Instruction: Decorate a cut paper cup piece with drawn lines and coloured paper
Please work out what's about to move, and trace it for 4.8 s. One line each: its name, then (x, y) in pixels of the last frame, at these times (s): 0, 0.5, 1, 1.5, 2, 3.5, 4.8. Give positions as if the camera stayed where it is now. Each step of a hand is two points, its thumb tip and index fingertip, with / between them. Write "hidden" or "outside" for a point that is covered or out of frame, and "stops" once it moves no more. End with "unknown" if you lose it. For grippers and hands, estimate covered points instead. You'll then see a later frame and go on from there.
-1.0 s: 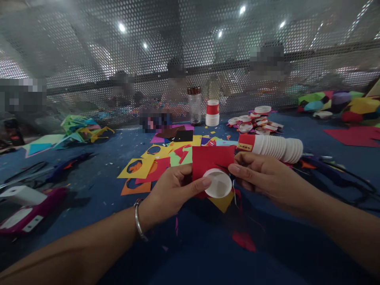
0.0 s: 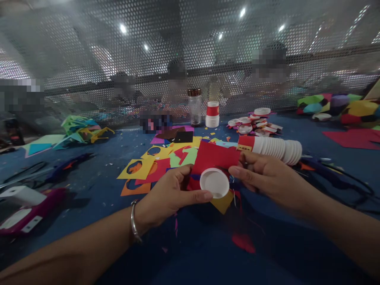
white cut paper cup piece: (214, 183) (212, 177) (211, 174) (214, 177) (217, 184) (212, 181) (210, 180)
left hand: (219, 198)/(213, 176) (213, 187)/(198, 178) (212, 184)/(201, 177) (213, 185)/(204, 181) (216, 192)/(204, 190) (208, 179)/(196, 180) (208, 178)/(195, 178)
right hand: (223, 170)/(239, 177) (226, 165)/(246, 170) (226, 162)/(237, 176) (225, 161)/(231, 175) (222, 169)/(225, 180) (225, 168)/(233, 180) (224, 170)/(231, 180)

